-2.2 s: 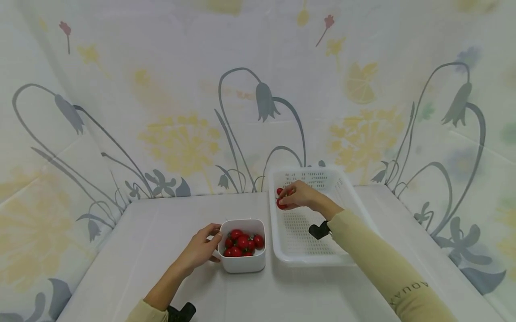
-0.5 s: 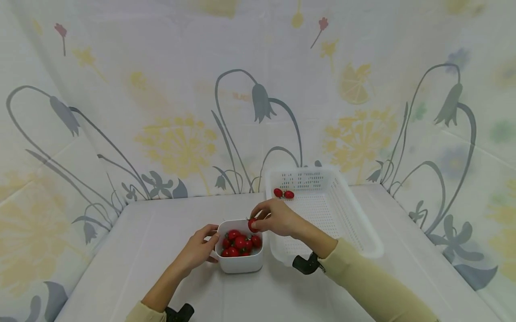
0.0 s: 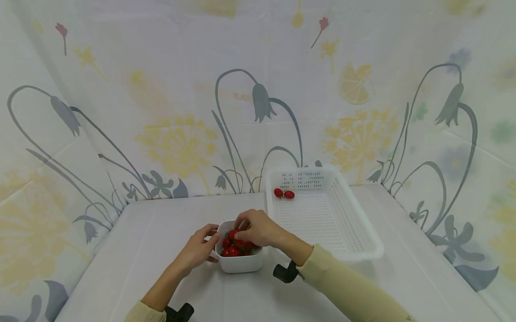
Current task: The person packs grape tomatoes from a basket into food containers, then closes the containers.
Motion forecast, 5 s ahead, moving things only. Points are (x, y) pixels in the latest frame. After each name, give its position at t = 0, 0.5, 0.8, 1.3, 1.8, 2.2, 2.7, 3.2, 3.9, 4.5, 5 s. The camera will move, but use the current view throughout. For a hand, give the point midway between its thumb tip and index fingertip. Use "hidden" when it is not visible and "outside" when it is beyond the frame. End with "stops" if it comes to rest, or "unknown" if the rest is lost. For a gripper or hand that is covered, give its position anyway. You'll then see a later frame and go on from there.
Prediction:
red grape tomato: (240, 233) (229, 240) stops
red grape tomato: (289, 194) (289, 194) (289, 194) (289, 194) (289, 194) (289, 194) (289, 194) (289, 194) (288, 195) (287, 204) (283, 205)
right hand: (237, 232) (230, 238) (229, 238) (232, 235) (245, 228) (263, 218) (282, 195) (290, 191) (290, 196) (288, 203) (283, 205)

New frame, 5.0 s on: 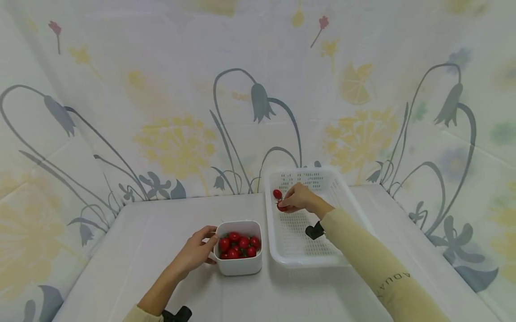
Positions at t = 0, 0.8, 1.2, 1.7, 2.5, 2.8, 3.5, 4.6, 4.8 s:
red grape tomato: (282, 207) (279, 210) (279, 213) (278, 215) (261, 222) (254, 226) (233, 238) hidden hidden
right hand: (282, 206) (280, 208) (281, 212) (280, 214) (263, 219) (255, 225) (235, 240) (242, 228) (247, 224)

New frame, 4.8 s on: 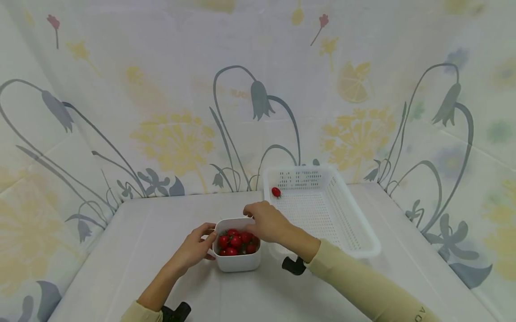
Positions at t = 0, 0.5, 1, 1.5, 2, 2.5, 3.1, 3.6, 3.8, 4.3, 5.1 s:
red grape tomato: (276, 191) (276, 191) (276, 191) (276, 191) (276, 191) (276, 191) (275, 194) (276, 195) (276, 197) (276, 204) (264, 217)
right hand: (246, 222) (261, 213) (274, 202) (281, 193) (285, 189) (280, 190) (280, 193) (278, 194) (278, 196) (279, 203) (266, 217)

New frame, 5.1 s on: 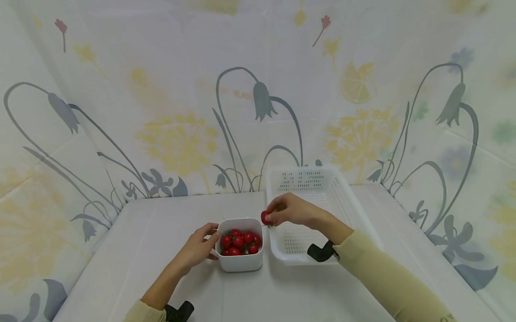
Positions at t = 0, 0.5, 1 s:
red grape tomato: (266, 217) (249, 233) (245, 238)
right hand: (269, 217) (251, 234) (239, 242)

